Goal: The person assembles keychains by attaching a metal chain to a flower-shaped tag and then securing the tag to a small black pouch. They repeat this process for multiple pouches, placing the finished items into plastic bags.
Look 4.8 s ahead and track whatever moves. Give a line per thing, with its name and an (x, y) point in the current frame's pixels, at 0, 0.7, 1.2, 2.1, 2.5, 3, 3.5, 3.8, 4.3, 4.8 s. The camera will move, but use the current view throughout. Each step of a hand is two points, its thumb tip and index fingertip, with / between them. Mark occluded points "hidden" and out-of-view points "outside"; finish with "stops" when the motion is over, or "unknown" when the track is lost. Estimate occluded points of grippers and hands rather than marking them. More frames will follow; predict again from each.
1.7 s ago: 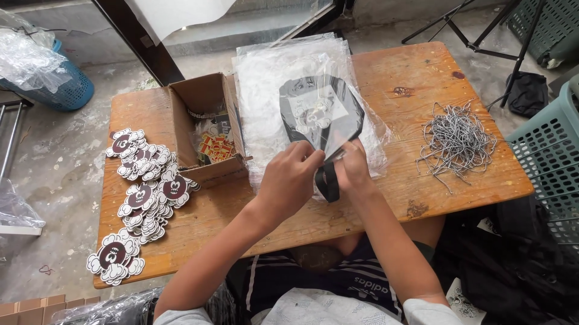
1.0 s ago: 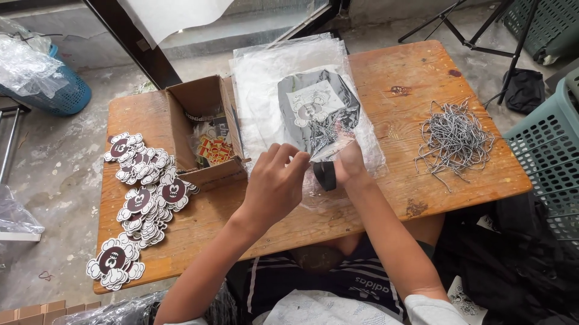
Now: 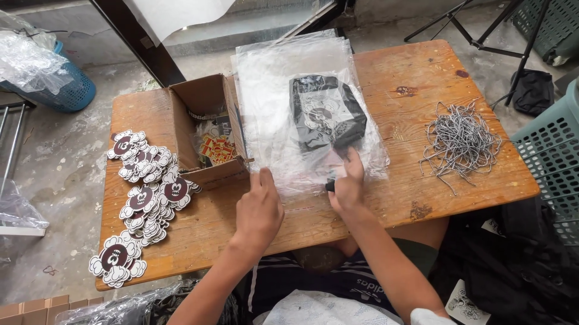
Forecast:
left hand: (270, 197)/(267, 177) (320, 177)/(316, 151) (313, 170)/(308, 148) (254, 183)/(235, 163) stops
right hand: (333, 171)/(343, 153) (331, 160)/(336, 141) (309, 136)/(313, 130) (214, 129)/(208, 129) (198, 124)/(206, 120) (206, 114)/(209, 114) (208, 119)/(210, 120) (213, 129)/(213, 128) (216, 128)/(216, 131) (215, 130)/(216, 135)

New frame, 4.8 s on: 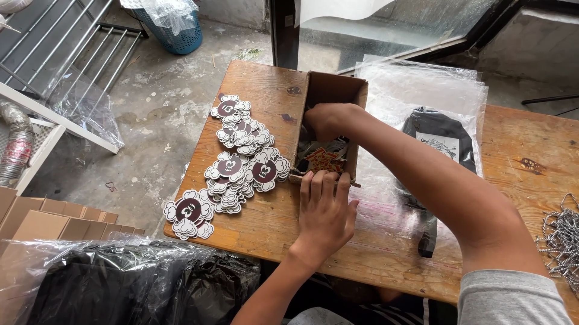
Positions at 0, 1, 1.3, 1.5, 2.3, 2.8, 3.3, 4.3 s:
clear plastic bag: (423, 151) (423, 151) (423, 151) (423, 151) (423, 151) (423, 151) (423, 151) (435, 165)
small sticker: hidden hidden hidden hidden hidden hidden (339, 100) (450, 250)
left hand: (354, 202)/(347, 176) (356, 202)/(346, 178) (357, 203)/(347, 177) (356, 203)/(347, 177) (356, 202)/(346, 176) (356, 202)/(346, 175) (356, 198)/(348, 165) (432, 216)/(439, 213)
right hand: (326, 131)/(327, 137) (321, 108)/(318, 105) (329, 101)/(324, 98) (327, 99)/(323, 94) (326, 114)/(325, 115) (326, 113)/(327, 119) (344, 105)/(336, 98) (443, 260)/(445, 251)

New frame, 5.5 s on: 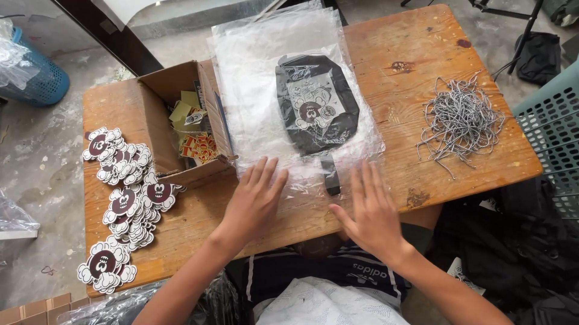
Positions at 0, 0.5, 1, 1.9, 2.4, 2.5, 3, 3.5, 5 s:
black pouch with white label and flower tag: (316, 103) (316, 103) (326, 121) (328, 124) (324, 113) (347, 103) (236, 302) outside hidden
clear plastic bag: (299, 107) (296, 109) (300, 108) (315, 121) (315, 118) (340, 106) (211, 312) outside hidden
left hand: (271, 199)/(285, 172) (260, 201)/(268, 194) (258, 177)/(256, 178) (309, 183)/(317, 169) (293, 173)/(291, 155) (253, 196)/(245, 181) outside outside (453, 276)/(445, 275)
right hand: (328, 207)/(352, 168) (375, 173)/(361, 162) (386, 145)/(378, 161) (380, 130)/(388, 118) (345, 140)/(341, 126) (381, 133)/(382, 119) (249, 282)/(233, 270) (163, 320)/(164, 313) (476, 263)/(472, 258)

